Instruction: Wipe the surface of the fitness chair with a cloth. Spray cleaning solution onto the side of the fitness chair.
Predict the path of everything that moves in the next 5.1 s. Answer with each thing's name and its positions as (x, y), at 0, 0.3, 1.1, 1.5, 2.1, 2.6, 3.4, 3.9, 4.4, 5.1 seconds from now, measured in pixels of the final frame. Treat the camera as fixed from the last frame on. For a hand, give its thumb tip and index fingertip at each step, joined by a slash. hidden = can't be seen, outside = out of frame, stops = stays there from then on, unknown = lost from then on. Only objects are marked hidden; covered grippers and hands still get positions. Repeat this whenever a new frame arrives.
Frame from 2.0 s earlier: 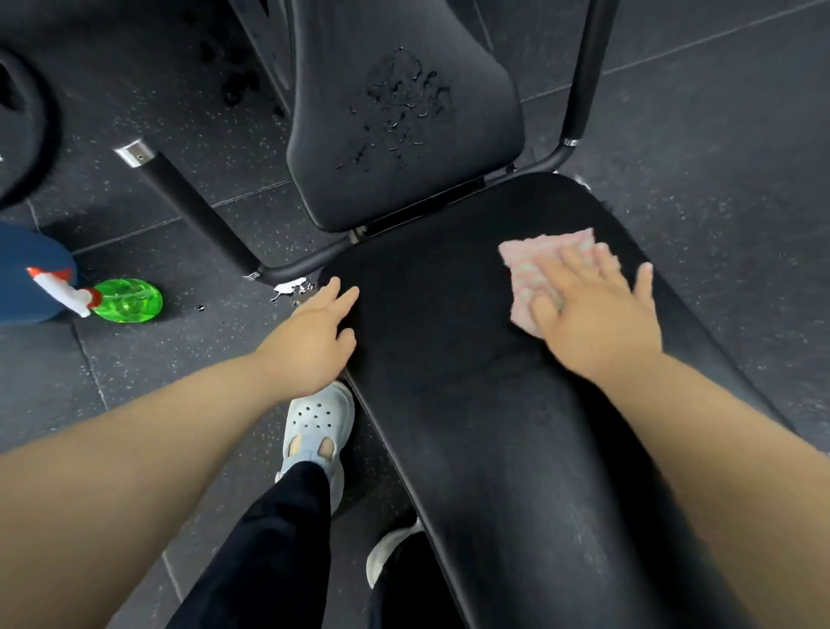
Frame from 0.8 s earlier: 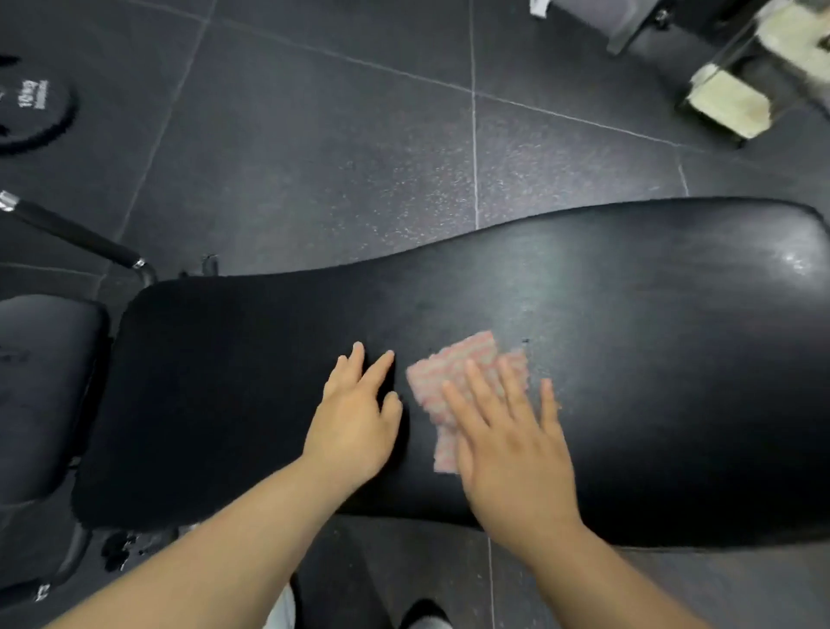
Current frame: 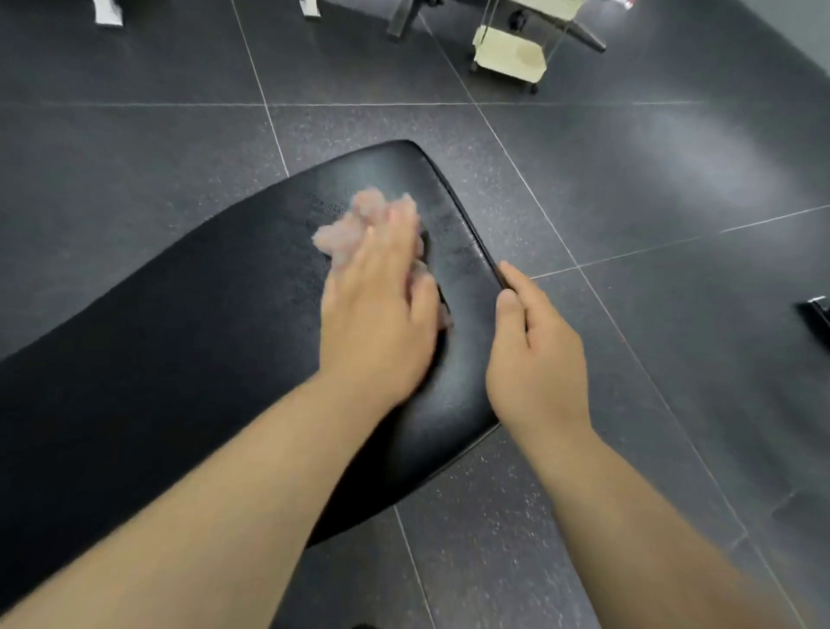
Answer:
pink striped cloth: (373, 246) (228, 441) outside outside outside outside outside outside outside (420, 565)
green spray bottle: outside outside outside outside outside outside outside outside outside (481, 587)
left hand: (412, 269)/(404, 208) (278, 472)/(280, 404) outside outside outside outside outside outside outside (434, 569)/(419, 555)
right hand: (508, 292)/(501, 258) (507, 328)/(504, 273) outside outside outside outside outside outside (402, 565)/(406, 554) (469, 508)/(481, 526)

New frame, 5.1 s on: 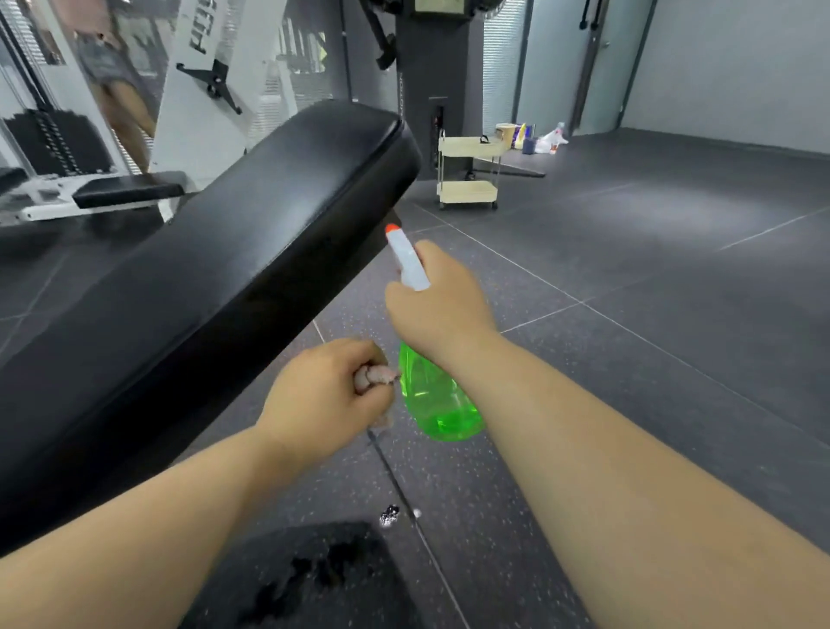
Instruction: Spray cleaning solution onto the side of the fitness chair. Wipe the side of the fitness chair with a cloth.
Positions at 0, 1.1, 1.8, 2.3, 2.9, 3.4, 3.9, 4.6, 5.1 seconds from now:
pink striped cloth: (376, 386) (397, 478) (412, 213) (402, 94) (397, 95) (378, 89) (411, 111) (444, 248) (373, 243)
green spray bottle: (431, 357) (404, 607) stops
left hand: (388, 378)/(377, 386) (387, 447)/(402, 457) (295, 173)/(330, 153) (307, 163)/(324, 139) (297, 161)/(325, 143) (303, 164)/(326, 143) (303, 165)/(323, 142) (302, 162)/(319, 145) (327, 259)/(395, 248)
right hand: (397, 281)/(406, 281) (426, 442)/(406, 463) (428, 190)/(414, 180) (377, 90)/(389, 125) (382, 102)/(384, 120) (351, 80)/(361, 105) (399, 106)/(406, 122) (478, 224)/(451, 193) (393, 237)/(400, 224)

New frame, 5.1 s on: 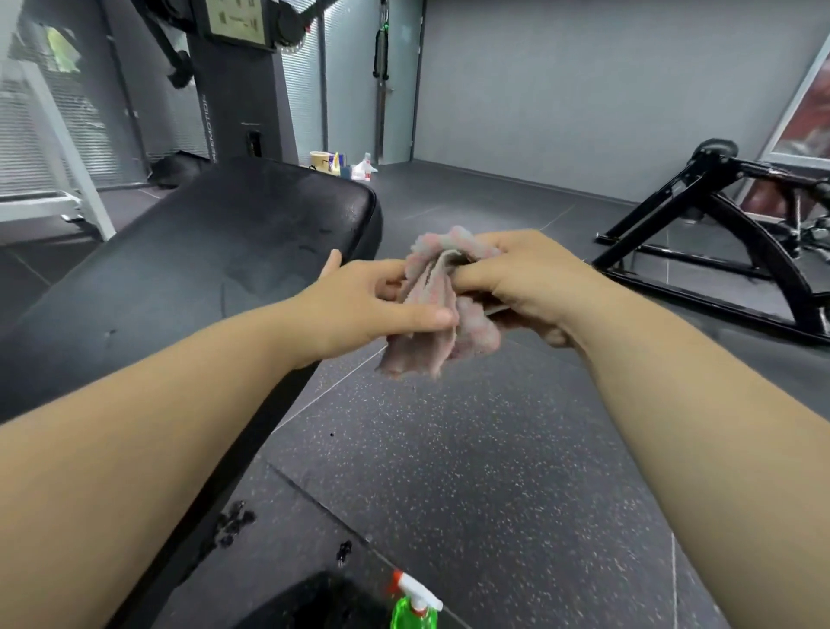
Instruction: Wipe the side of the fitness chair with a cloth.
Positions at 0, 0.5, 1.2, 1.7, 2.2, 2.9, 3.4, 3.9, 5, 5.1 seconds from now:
pink striped cloth: (438, 301) (442, 278) (391, 196) (338, 163) (384, 196) (385, 245) (376, 257) (377, 253) (359, 330) (343, 365)
left hand: (458, 320)/(455, 302) (408, 247)/(438, 252) (324, 224)/(328, 195) (322, 218)/(327, 192) (322, 226)/(328, 196) (321, 227)/(326, 197) (323, 224)/(330, 196) (323, 223)/(330, 195) (312, 227)/(324, 199) (315, 238)/(326, 207)
right hand: (442, 294)/(436, 283) (467, 224)/(418, 245) (405, 207)/(385, 173) (351, 185)/(340, 173) (386, 211)/(374, 170) (371, 273)/(380, 212) (356, 229)/(351, 226) (355, 231)/(345, 230) (350, 352)/(344, 326) (353, 378)/(347, 352)

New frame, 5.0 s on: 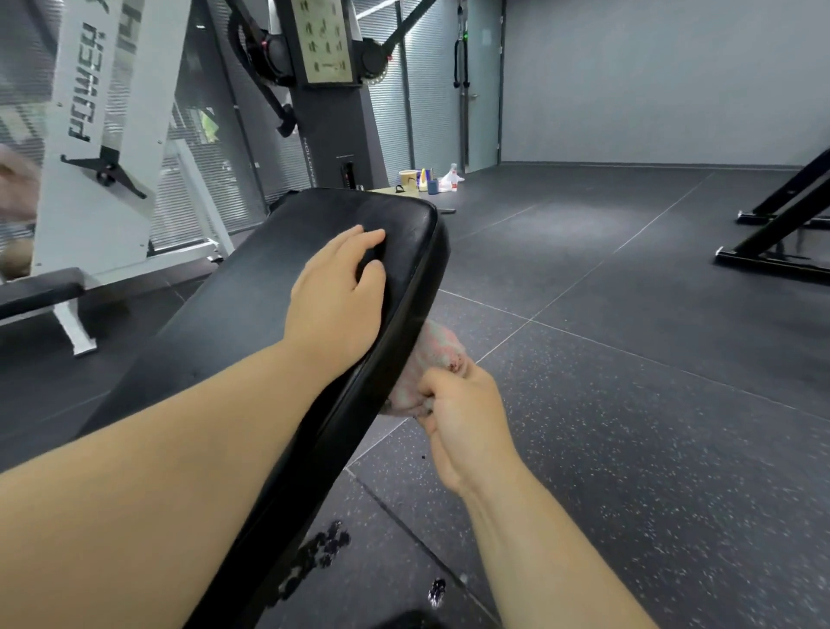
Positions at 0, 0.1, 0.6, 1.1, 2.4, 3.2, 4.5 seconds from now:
pink striped cloth: (425, 367) (409, 408) (436, 330) (436, 330) (419, 328) (374, 487) (374, 455)
left hand: (368, 256)/(381, 223) (370, 268)/(383, 231) (337, 318)/(358, 282) (331, 321)/(355, 283) (307, 371)/(340, 324) (307, 376)/(345, 334) (306, 374)/(338, 329)
right hand: (415, 393)/(409, 362) (421, 423)/(413, 392) (414, 343)/(397, 332) (426, 352)/(416, 318) (408, 342)/(396, 312) (359, 488)/(356, 496) (373, 454)/(358, 414)

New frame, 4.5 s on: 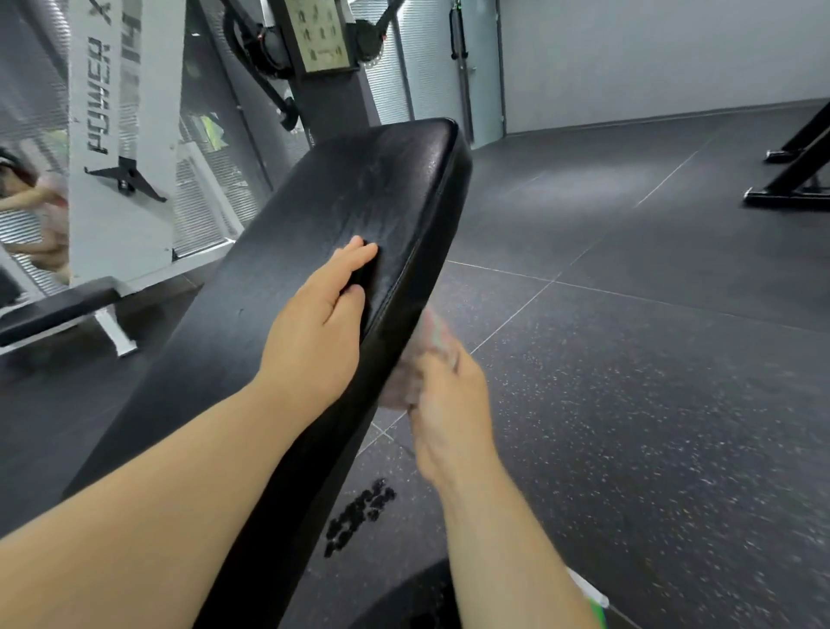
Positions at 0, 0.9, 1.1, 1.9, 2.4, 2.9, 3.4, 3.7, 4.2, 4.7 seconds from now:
pink striped cloth: (418, 359) (353, 449) (412, 326) (354, 452) (351, 455) (450, 329) (355, 482) (397, 387) (394, 442) (453, 266)
left hand: (347, 283)/(373, 239) (280, 372)/(322, 328) (287, 377)/(324, 328) (263, 396)/(299, 345) (257, 406)/(300, 351) (253, 400)/(301, 346) (257, 400)/(301, 346) (258, 399)/(303, 346) (265, 375)/(305, 339) (331, 290)/(353, 241)
right hand: (416, 361)/(399, 320) (338, 459)/(324, 433) (396, 347)/(413, 298) (347, 451)/(340, 417) (350, 465)/(339, 437) (448, 337)/(457, 303) (355, 484)/(355, 480) (402, 356)/(384, 370) (410, 455)/(389, 431) (460, 298)/(439, 240)

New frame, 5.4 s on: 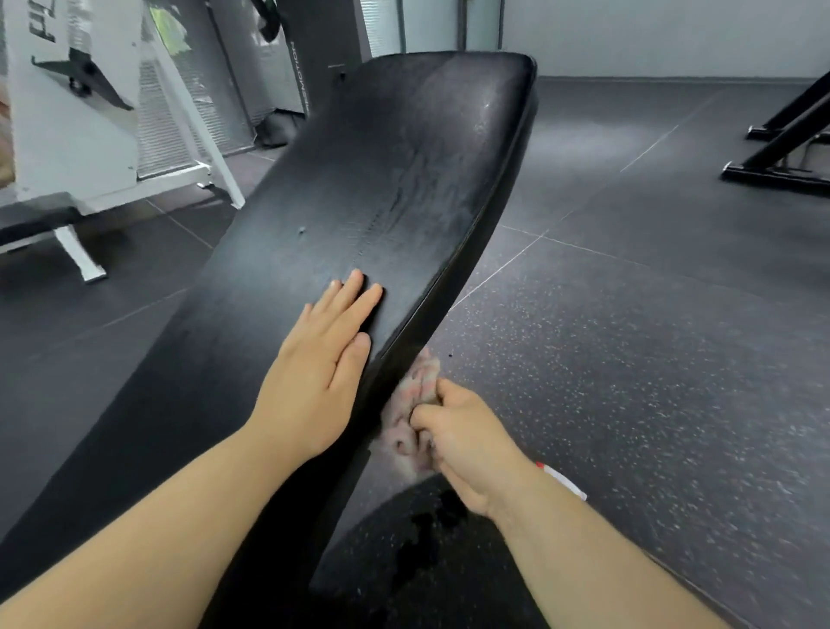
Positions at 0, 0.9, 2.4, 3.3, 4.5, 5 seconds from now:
pink striped cloth: (409, 412) (467, 340) (373, 463) (369, 499) (264, 604) (273, 628)
left hand: (360, 331)/(374, 278) (308, 392)/(340, 346) (293, 425)/(317, 390) (296, 472)/(303, 418) (147, 606)/(184, 550) (155, 600)/(187, 550)
right hand: (411, 425)/(389, 381) (428, 358)/(453, 320) (356, 465)/(361, 434) (358, 491)/(343, 472) outside/(240, 592) outside

